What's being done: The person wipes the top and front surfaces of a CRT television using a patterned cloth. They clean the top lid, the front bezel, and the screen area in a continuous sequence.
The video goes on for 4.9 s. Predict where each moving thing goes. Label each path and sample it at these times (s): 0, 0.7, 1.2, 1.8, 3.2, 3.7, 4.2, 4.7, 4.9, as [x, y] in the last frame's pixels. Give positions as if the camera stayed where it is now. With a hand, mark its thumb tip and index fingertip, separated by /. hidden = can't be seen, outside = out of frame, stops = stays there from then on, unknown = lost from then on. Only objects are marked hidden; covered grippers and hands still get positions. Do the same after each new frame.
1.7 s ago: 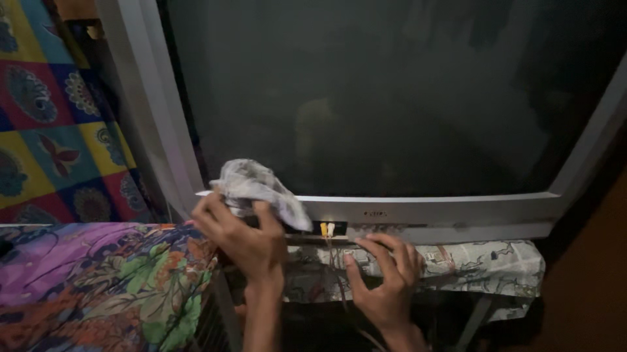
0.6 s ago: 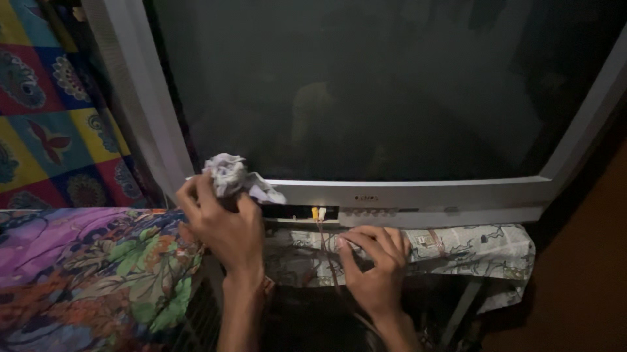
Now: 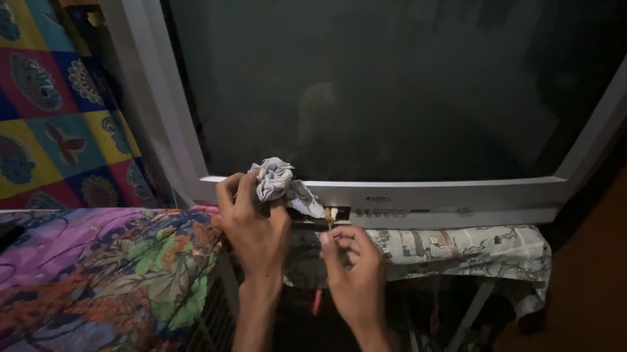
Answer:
white patterned cloth: [280, 186] [271, 187] [278, 193] [346, 206] [319, 211] [258, 210] [299, 212] [331, 216] [338, 214]
RCA cable with colored plugs: [330, 224] [325, 221] [290, 237] [431, 231] [386, 304] stops
left hand: [270, 197]/[258, 170] [262, 199]/[247, 176] [265, 204]/[257, 176] [348, 225]/[334, 207] [309, 235]/[308, 209] [246, 235]/[242, 211] [308, 233]/[312, 212] [328, 223]/[310, 221] [341, 225]/[320, 214]
right hand: [328, 239]/[327, 239] [332, 227]/[332, 239] [294, 244]/[296, 249] [438, 238]/[434, 242] [325, 239]/[318, 219] [258, 254]/[249, 221] [309, 261]/[321, 218] [363, 236]/[364, 220] [365, 233]/[366, 219]

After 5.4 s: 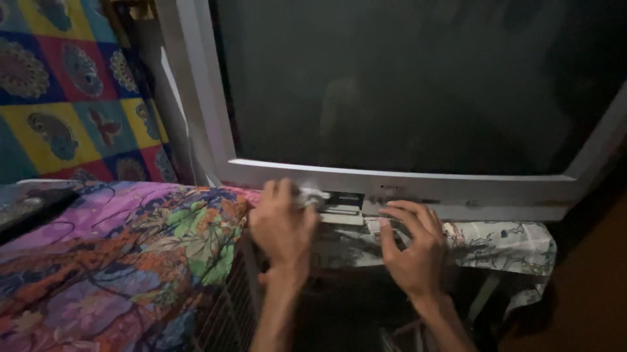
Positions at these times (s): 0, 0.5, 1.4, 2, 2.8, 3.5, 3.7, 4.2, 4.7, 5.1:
white patterned cloth: [311, 198] [345, 203] [346, 202] [355, 243] [363, 241] [353, 222] [339, 212] [349, 216] [323, 215] [341, 217]
silver TV port cover flap: [335, 218] [335, 218] [335, 218] [318, 216] [315, 208] [322, 210] stops
left hand: [317, 201]/[299, 190] [347, 207]/[335, 204] [361, 239]/[363, 222] [307, 228]/[302, 215] [294, 199]/[277, 190] [302, 198]/[284, 169] [300, 200]/[282, 172] [296, 197]/[288, 173] stops
right hand: [385, 222]/[385, 212] [390, 219]/[388, 212] [386, 226]/[382, 217] [379, 247]/[383, 240] [369, 242]/[375, 233] [350, 227]/[369, 210] [332, 220]/[338, 201] [363, 230]/[358, 200] [334, 225]/[327, 201] [347, 223]/[346, 203]

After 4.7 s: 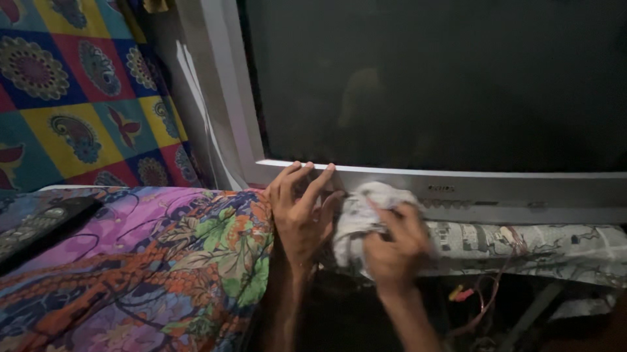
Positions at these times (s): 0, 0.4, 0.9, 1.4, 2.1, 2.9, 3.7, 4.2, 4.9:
white patterned cloth: [370, 215] [393, 218] [505, 227] [486, 228] [499, 228] [505, 226] [438, 226] [528, 221] [581, 228]
left hand: [337, 195]/[330, 167] [334, 194]/[334, 167] [332, 193]/[338, 165] [391, 197]/[344, 169] [397, 196]/[338, 166] [365, 195]/[340, 170] [363, 198]/[343, 172] [387, 194]/[347, 166] [425, 193]/[410, 168]
right hand: [382, 226]/[375, 199] [400, 224]/[399, 202] [524, 227]/[538, 210] [485, 221]/[501, 213] [519, 231]/[532, 214] [521, 230]/[537, 212] [438, 230]/[446, 216] [547, 233]/[565, 208] [600, 233]/[620, 214]

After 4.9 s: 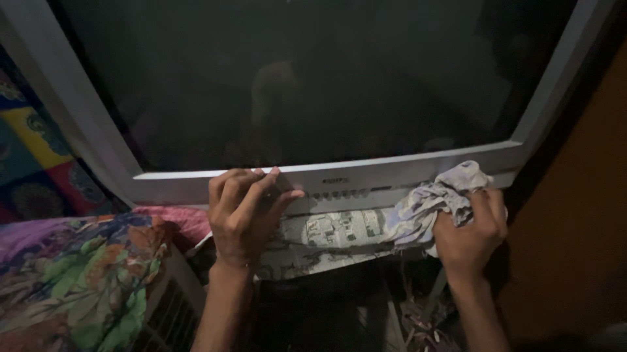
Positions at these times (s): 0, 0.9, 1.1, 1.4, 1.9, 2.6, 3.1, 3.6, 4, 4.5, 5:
white patterned cloth: [437, 203] [429, 205] [396, 205] [351, 208] [443, 204] [423, 209] [434, 210] [476, 203] [426, 201] [380, 204] [429, 175]
left hand: [295, 194]/[274, 173] [257, 202]/[249, 175] [260, 202]/[250, 169] [304, 202]/[299, 170] [334, 192]/[339, 167] [337, 194]/[340, 169] [338, 195]/[341, 168] [342, 199]/[343, 170] [341, 200]/[344, 169] [339, 202]/[341, 172] [330, 197]/[338, 169]
right hand: [451, 206]/[462, 188] [437, 210]/[449, 190] [393, 206]/[407, 190] [342, 220]/[351, 208] [448, 206]/[457, 193] [419, 198]/[437, 197] [435, 193]/[443, 191] [493, 206]/[504, 183] [410, 209]/[433, 189] [365, 215]/[373, 202] [423, 183]/[433, 161]

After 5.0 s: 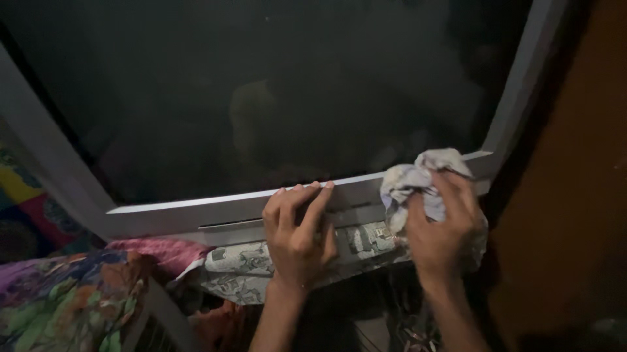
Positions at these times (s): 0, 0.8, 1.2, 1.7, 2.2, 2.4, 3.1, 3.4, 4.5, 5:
white patterned cloth: [421, 184] [445, 127] [336, 83] outside outside outside outside outside outside outside
left hand: [322, 214]/[328, 185] [123, 68]/[91, 7] [116, 110]/outside [94, 119]/outside [22, 198]/outside [5, 204]/outside outside outside outside outside
right hand: [416, 192]/[424, 169] [442, 143]/[453, 122] [333, 98]/[345, 5] outside outside outside outside outside outside outside

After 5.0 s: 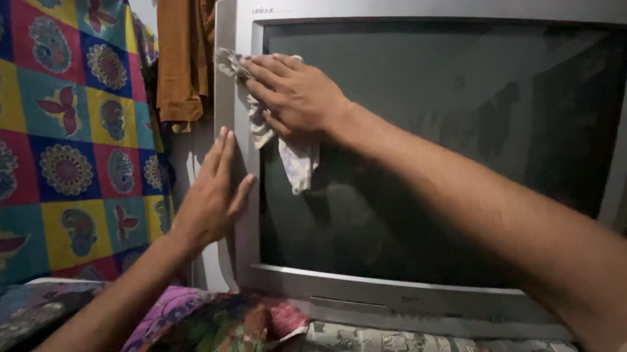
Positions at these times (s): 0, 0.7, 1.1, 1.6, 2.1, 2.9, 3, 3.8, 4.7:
white patterned cloth: [274, 129] [318, 198] [429, 113] [568, 120] [591, 213] [555, 125] [544, 122] [521, 252] [551, 187]
left hand: [252, 179]/[227, 131] [260, 232]/[265, 187] [309, 204]/[290, 152] [383, 126]/[347, 76] [459, 175]/[431, 124] [437, 182]/[428, 135] [438, 172]/[428, 124] [496, 282]/[485, 235] [529, 176]/[519, 125]
right hand: [265, 113]/[250, 76] [307, 188]/[289, 156] [426, 109]/[425, 63] [567, 122]/[592, 67] [585, 218]/outside [562, 114]/[597, 60] [553, 111]/[588, 60] [514, 264]/[522, 220] [561, 178]/[587, 133]

